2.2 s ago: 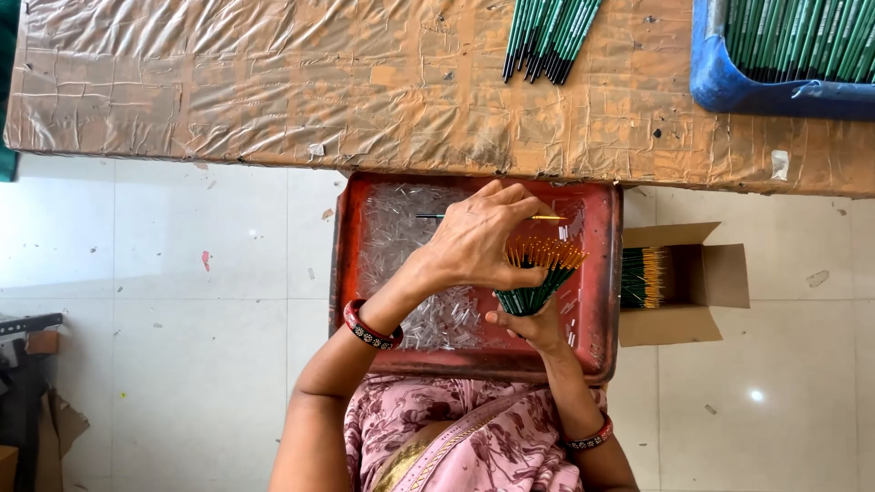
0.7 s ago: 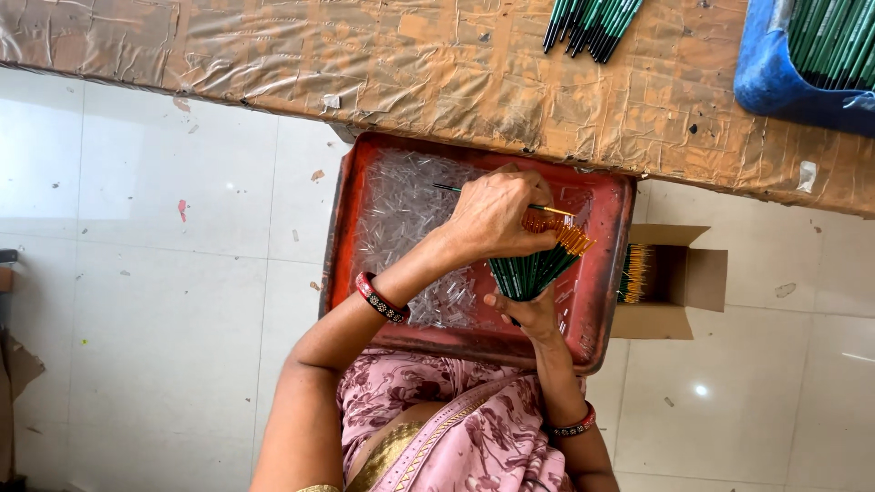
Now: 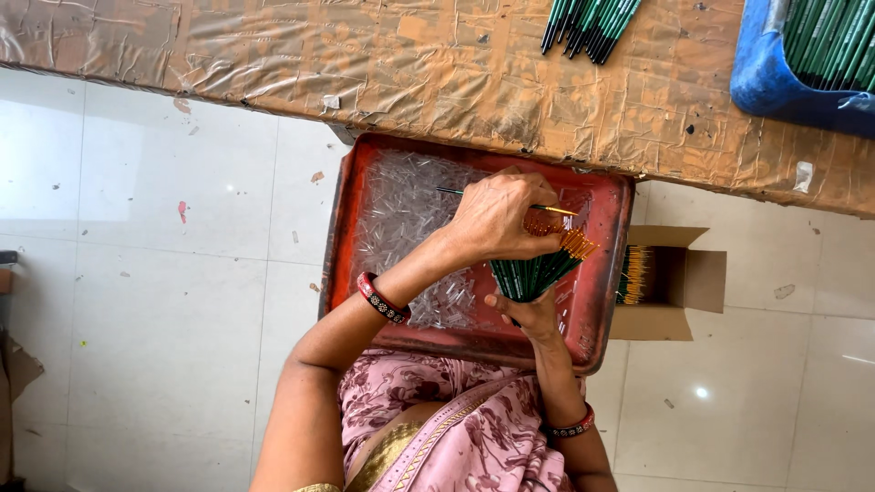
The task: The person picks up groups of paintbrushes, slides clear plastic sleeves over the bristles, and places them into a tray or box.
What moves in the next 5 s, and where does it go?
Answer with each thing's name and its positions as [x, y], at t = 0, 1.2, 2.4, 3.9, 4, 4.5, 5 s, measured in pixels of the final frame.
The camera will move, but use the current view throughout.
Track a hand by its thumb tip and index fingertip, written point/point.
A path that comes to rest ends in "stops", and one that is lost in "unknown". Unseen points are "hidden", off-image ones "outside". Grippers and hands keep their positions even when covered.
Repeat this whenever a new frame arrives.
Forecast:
bundle of green paintbrushes: [533, 268] [570, 263] [565, 265] [583, 261] [582, 260] [572, 266] [570, 271]
single green paintbrush: [506, 201] [491, 234] [488, 222] outside stops
left hand: [552, 242]/[548, 217] [549, 251]/[527, 235] [537, 239]/[526, 222] [579, 151]/[557, 127] [571, 219]/[546, 181] [552, 248]/[543, 227] [552, 234]/[548, 224]
right hand: [490, 297]/[506, 279] [518, 295]/[532, 275] [511, 295]/[530, 269] [535, 296]/[545, 273] [532, 296]/[543, 272] [525, 298]/[537, 273] [521, 303]/[534, 276]

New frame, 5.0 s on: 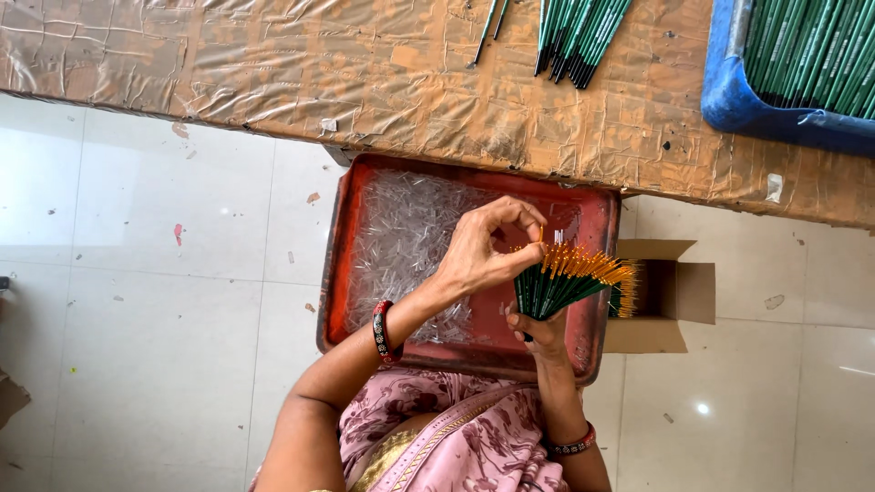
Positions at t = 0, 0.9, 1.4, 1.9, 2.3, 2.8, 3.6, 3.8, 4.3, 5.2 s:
bundle of green paintbrushes: [558, 283] [564, 277] [564, 277] [569, 280] [564, 283] [553, 287] [552, 287] [553, 286] [557, 283] [623, 289]
single green paintbrush: [540, 260] [577, 431] [576, 436] [479, 265] [498, 258] [485, 257] [487, 254] [492, 243] [500, 232] [488, 271]
left hand: [536, 247]/[531, 238] [529, 486]/[532, 487] outside [509, 257]/[514, 251] [549, 276]/[543, 255] [531, 270]/[521, 254] [526, 266]/[520, 252] [532, 257]/[527, 248] [541, 257]/[532, 244] [544, 287]/[540, 278]
right hand: [511, 315]/[524, 288] [521, 313]/[531, 314] [519, 313]/[528, 298] [531, 319]/[532, 295] [524, 324]/[528, 295] [511, 321]/[521, 288] [506, 319]/[523, 287] [508, 317]/[520, 293] [513, 314]/[522, 298] [556, 298]/[568, 298]

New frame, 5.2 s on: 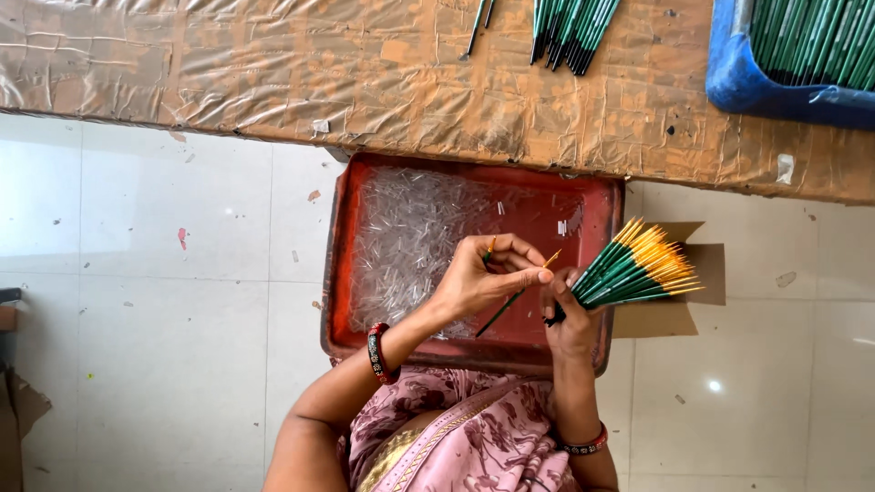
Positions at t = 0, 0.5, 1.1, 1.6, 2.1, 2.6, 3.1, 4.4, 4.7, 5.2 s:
bundle of green paintbrushes: [625, 273] [628, 272] [625, 270] [606, 267] [601, 266] [568, 270] [565, 271] [550, 275] stops
single green paintbrush: [485, 260] [488, 275] [487, 281] [489, 275] [499, 288] [461, 245] [488, 249] [504, 400] [508, 391] [508, 390]
single green paintbrush: [518, 295] [510, 304] [517, 318] [535, 304] [564, 303] [470, 245] [496, 244] [577, 418] [575, 426] [575, 426]
left hand: [542, 273]/[538, 265] [536, 287]/[532, 281] [538, 292]/[536, 286] [544, 283]/[548, 277] [561, 302]/[561, 290] [469, 198]/[487, 215] [542, 260]/[530, 245] [560, 473]/[590, 487] [548, 478]/[539, 487] [553, 479]/[529, 485]
right hand: [557, 285]/[570, 285] [555, 280]/[568, 283] [550, 281]/[569, 278] [550, 280]/[559, 281] [549, 294]/[551, 287] [515, 307]/[523, 295] [515, 309]/[524, 292] [505, 311]/[513, 292] [500, 315]/[508, 299] [505, 315]/[511, 300]

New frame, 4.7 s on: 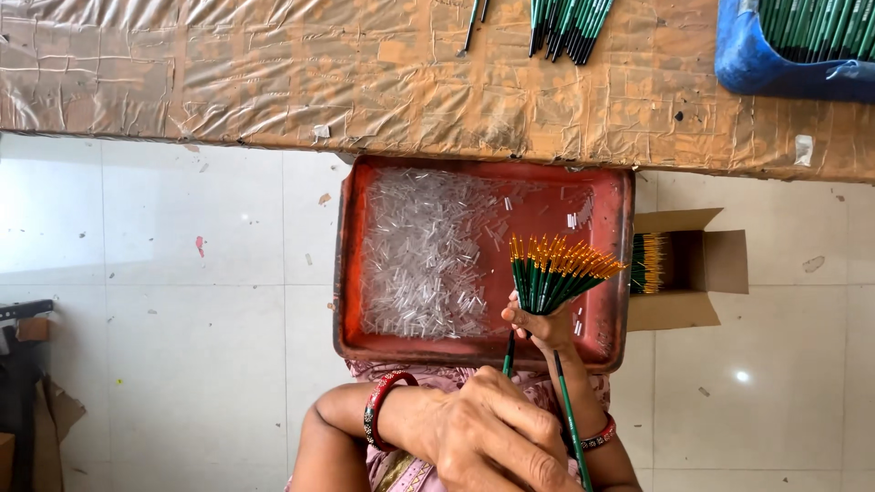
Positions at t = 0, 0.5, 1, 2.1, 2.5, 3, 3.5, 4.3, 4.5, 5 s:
bundle of green paintbrushes: [552, 276] [556, 273] [562, 270] [538, 280] [538, 282] [541, 271] [540, 276] [538, 276] [575, 272] [556, 264]
single green paintbrush: [503, 390] [502, 388] [431, 290] [488, 234] [484, 236] [434, 302] [503, 443] [508, 453] [499, 436] [511, 258]
single green paintbrush: [571, 424] [570, 424] [470, 295] [493, 235] [490, 237] [443, 303] [513, 446] [520, 456] [513, 443] [515, 258]
single green paintbrush: hidden hidden hidden hidden hidden [519, 321] [563, 415] [572, 427] [564, 413] [535, 259]
left hand: [543, 477]/[535, 487] [547, 478]/[524, 484] [458, 262]/[474, 265] [519, 266]/[515, 242] [515, 262]/[514, 247] [512, 316]/[510, 302] outside outside [547, 473]/[567, 465] [530, 232]/[537, 233]
right hand: [508, 312]/[516, 295] [512, 311]/[518, 296] [518, 311]/[524, 292] [495, 320]/[507, 295] [495, 323]/[505, 300] [498, 310]/[504, 282] [500, 312]/[508, 296] [498, 310]/[507, 296] [521, 304]/[534, 294] [519, 285]/[524, 267]

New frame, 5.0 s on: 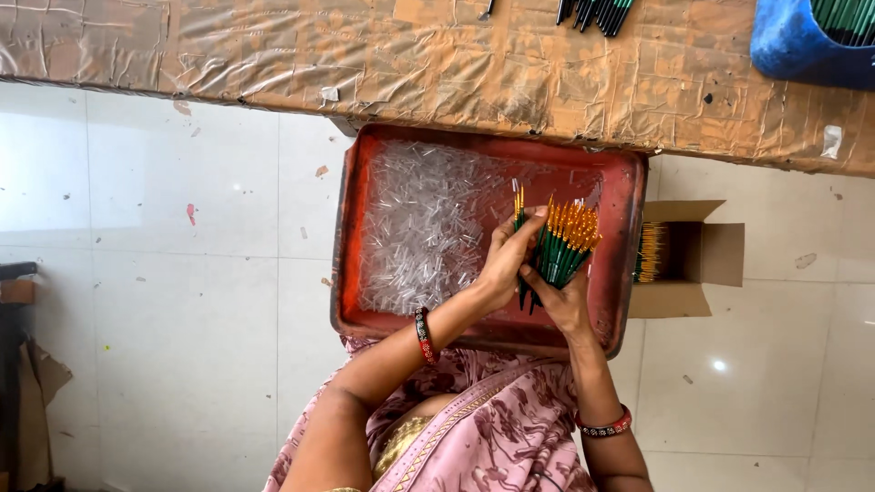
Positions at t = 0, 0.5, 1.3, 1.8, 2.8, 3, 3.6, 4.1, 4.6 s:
bundle of green paintbrushes: [565, 249] [620, 245] [735, 283] [712, 277] [674, 276] [659, 267] [599, 250] [607, 246] [617, 253]
small bunch of clear plastic sleeves: [578, 201] [578, 201] [578, 201] [578, 201] [606, 180] [594, 170] [510, 153] hidden hidden
left hand: [541, 215]/[547, 216] [513, 211]/[548, 214] [565, 323]/[576, 323] [591, 253]/[605, 236] [592, 186]/[617, 179] [588, 174]/[609, 165] [508, 166]/[528, 148] [425, 157]/[431, 152] [501, 107]/[478, 85]
right hand: [525, 268]/[531, 251] [565, 256]/[573, 245] [696, 252]/[694, 256] [674, 253]/[671, 254] [626, 252]/[617, 259] [614, 241]/[609, 247] [557, 251]/[560, 251] [560, 252]/[561, 250] [566, 248]/[572, 248]

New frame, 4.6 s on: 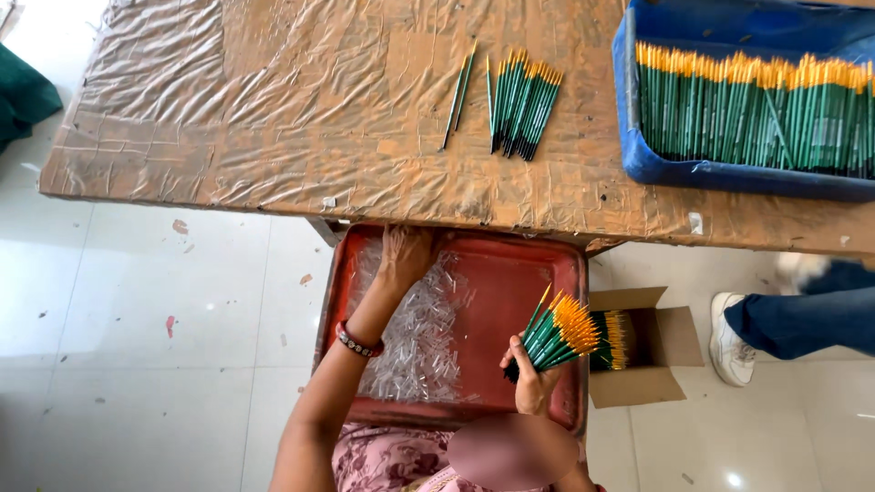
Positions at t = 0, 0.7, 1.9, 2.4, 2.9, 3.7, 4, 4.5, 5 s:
bundle of green paintbrushes: [555, 338] [589, 333] [599, 347] [598, 343] [557, 333] [545, 327] stops
left hand: [449, 233]/[431, 219] [454, 262]/[460, 257] [516, 278]/[521, 277] [528, 290]/[525, 293] [501, 310]/[499, 312] [494, 399]/[490, 393] [493, 399]/[478, 389] [490, 398]/[476, 392] [487, 399]/[474, 396]
right hand: [515, 338]/[520, 338] [544, 325]/[549, 327] [557, 333]/[561, 335] [556, 332]/[560, 336] [519, 335]/[523, 333] [507, 332]/[509, 330] [505, 333]/[508, 331] stops

